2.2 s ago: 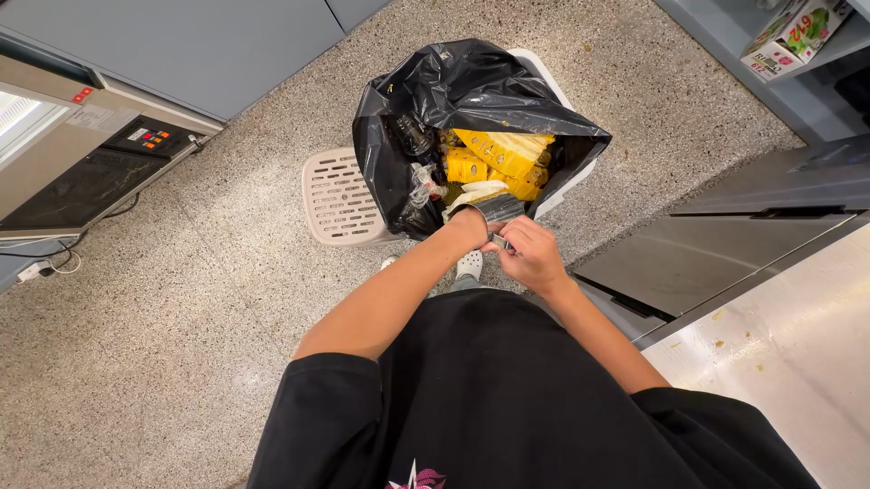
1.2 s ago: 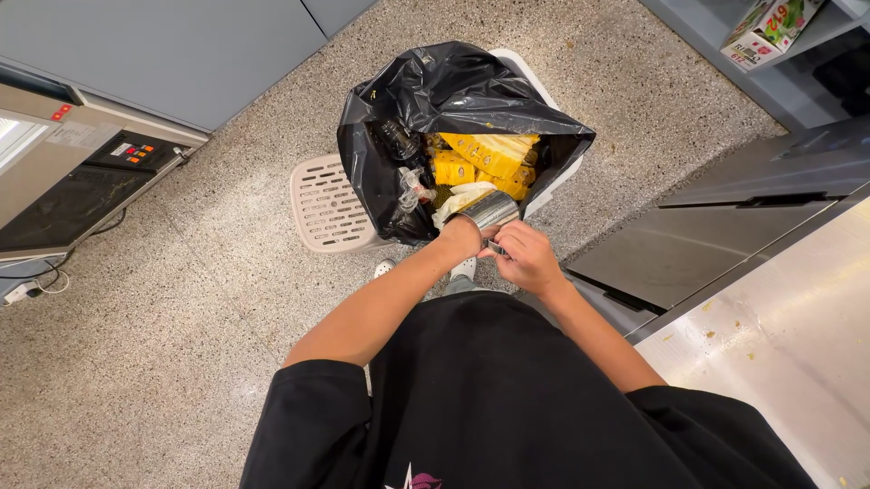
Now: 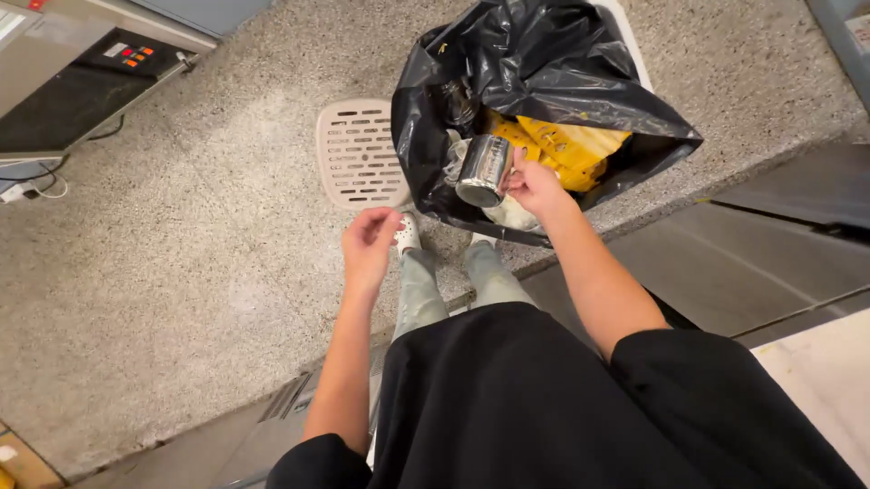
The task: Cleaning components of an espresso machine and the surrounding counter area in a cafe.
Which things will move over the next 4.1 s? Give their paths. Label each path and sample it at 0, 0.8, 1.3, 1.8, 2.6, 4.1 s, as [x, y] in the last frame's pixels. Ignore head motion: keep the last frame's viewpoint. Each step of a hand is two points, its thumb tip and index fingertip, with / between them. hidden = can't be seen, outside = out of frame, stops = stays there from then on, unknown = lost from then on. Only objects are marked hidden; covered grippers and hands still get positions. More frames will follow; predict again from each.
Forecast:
steel milk pitcher: [484, 170] [476, 245] [200, 323] outside outside outside
left hand: [396, 216]/[396, 213] [461, 264]/[439, 197] [225, 354]/[134, 322] outside outside outside
right hand: [521, 146]/[516, 158] [486, 266]/[526, 264] [236, 332]/[271, 320] outside outside outside

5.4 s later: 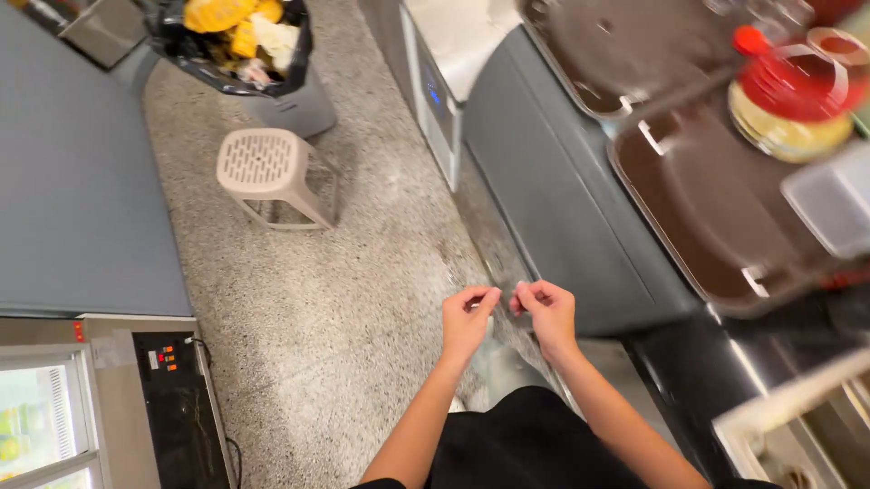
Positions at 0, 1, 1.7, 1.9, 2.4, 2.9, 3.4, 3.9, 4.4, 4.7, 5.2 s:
left hand: [495, 294]/[497, 292] outside outside outside outside outside outside outside outside outside outside
right hand: [521, 284]/[516, 295] outside outside outside outside outside outside outside outside outside outside

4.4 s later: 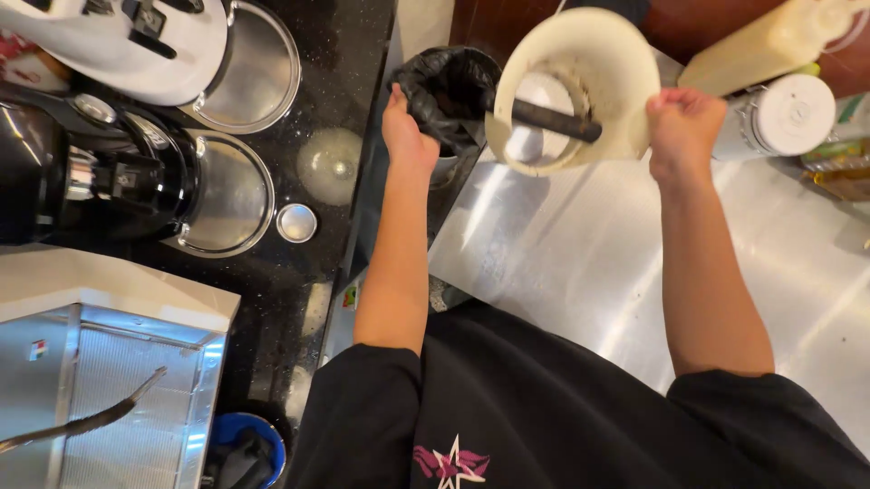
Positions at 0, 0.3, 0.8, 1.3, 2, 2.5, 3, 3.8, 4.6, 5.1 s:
cream knock box top with black bar: [571, 95] [565, 198] [523, 244] [519, 269] [519, 269] hidden hidden hidden hidden hidden
small black bin liner: [446, 95] [477, 72] [484, 68] [638, 225] outside outside outside outside outside outside
left hand: [396, 85]/[415, 70] [399, 30]/[425, 14] outside [497, 68]/[519, 103] outside outside outside outside outside outside
right hand: [652, 99]/[653, 99] [637, 191]/[638, 192] [585, 242]/[585, 243] [588, 267]/[602, 262] [666, 459]/[706, 470] outside outside outside outside outside

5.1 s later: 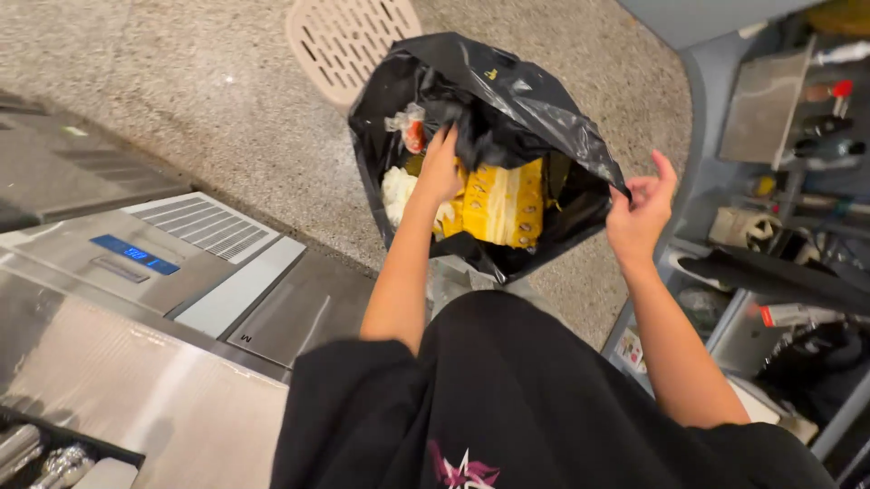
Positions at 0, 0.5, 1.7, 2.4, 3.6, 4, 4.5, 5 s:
large black trash bag: [483, 156] [500, 153] [519, 178] [534, 167] [589, 247] [679, 311] [679, 311] hidden
left hand: [456, 170]/[456, 123] [381, 194]/[360, 204] [371, 259]/[385, 269] [389, 290]/[362, 296] [442, 333]/[423, 341] [765, 399]/[750, 391] outside outside
right hand: [613, 183]/[658, 152] [633, 176]/[627, 179] [699, 192]/[686, 192] [709, 220]/[712, 222] [715, 293]/[689, 318] [729, 374]/[721, 366] outside outside

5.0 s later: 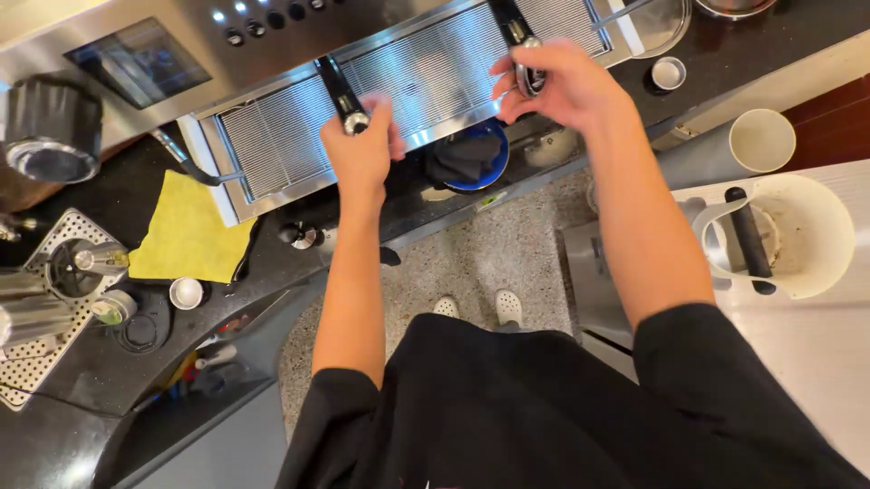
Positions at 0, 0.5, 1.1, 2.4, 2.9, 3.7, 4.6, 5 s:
single-spout portafilter with black handle: [340, 92] [348, 92] [351, 91] [345, 88] [341, 96] [294, 106] [407, 149] [492, 192]
double-spout portafilter with black handle: [514, 30] [518, 17] [520, 15] [520, 18] [489, 33] [452, 50] [499, 129] [574, 223]
steel filter basket: hidden hidden hidden hidden hidden hidden [497, 98] [582, 199]
left hand: [388, 101]/[377, 118] [399, 121]/[388, 140] [402, 99]/[390, 129] [373, 73]/[373, 122] [372, 123]/[355, 141] [319, 122]/[313, 136] [417, 195]/[411, 208] [485, 238]/[471, 246]
right hand: [533, 48]/[516, 57] [510, 61]/[530, 77] [516, 54]/[535, 66] [517, 40]/[539, 53] [475, 65]/[491, 82] [430, 72]/[438, 87] [493, 188]/[501, 194] [540, 271]/[543, 273]

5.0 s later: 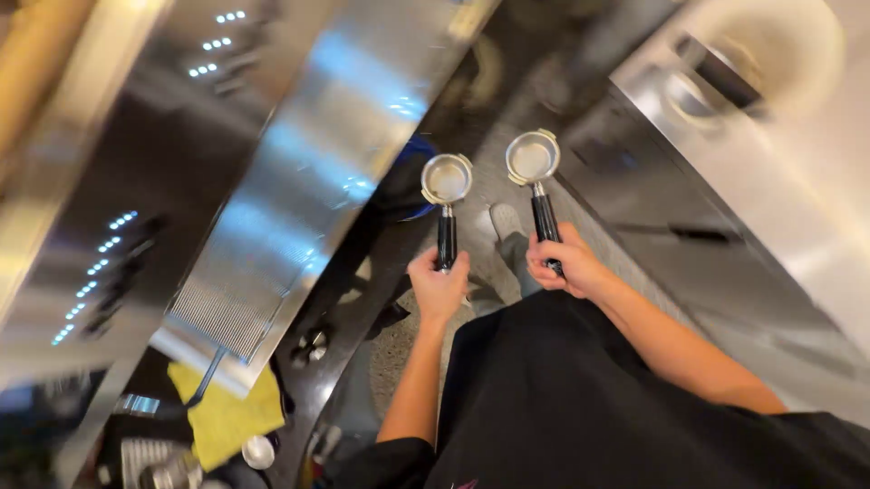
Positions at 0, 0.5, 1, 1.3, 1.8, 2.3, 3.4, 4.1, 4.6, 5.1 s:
single-spout portafilter with black handle: [446, 208] [682, 193] [784, 162] [787, 155] [841, 133] [825, 146] [825, 146] [825, 146] [827, 155] outside
double-spout portafilter with black handle: [538, 190] [822, 230] outside outside outside outside outside outside outside outside
steel filter basket: [531, 156] [733, 202] [790, 236] [792, 241] [774, 236] [780, 264] [782, 197] stops
left hand: [467, 254]/[460, 268] [680, 232]/[659, 242] [782, 194]/[755, 187] [782, 180]/[767, 162] [847, 197]/[838, 175] outside/[867, 263] [840, 221]/[822, 220] [777, 184]/[790, 138] [794, 181]/[778, 170] outside
right hand: [536, 252]/[540, 251] [736, 263]/[736, 276] [823, 274]/[810, 286] [825, 265]/[808, 280] [799, 265]/[772, 286] [827, 303]/[805, 323] [858, 324]/[830, 340] [842, 258]/[805, 273] [835, 228]/[807, 259] [857, 233]/[826, 239]

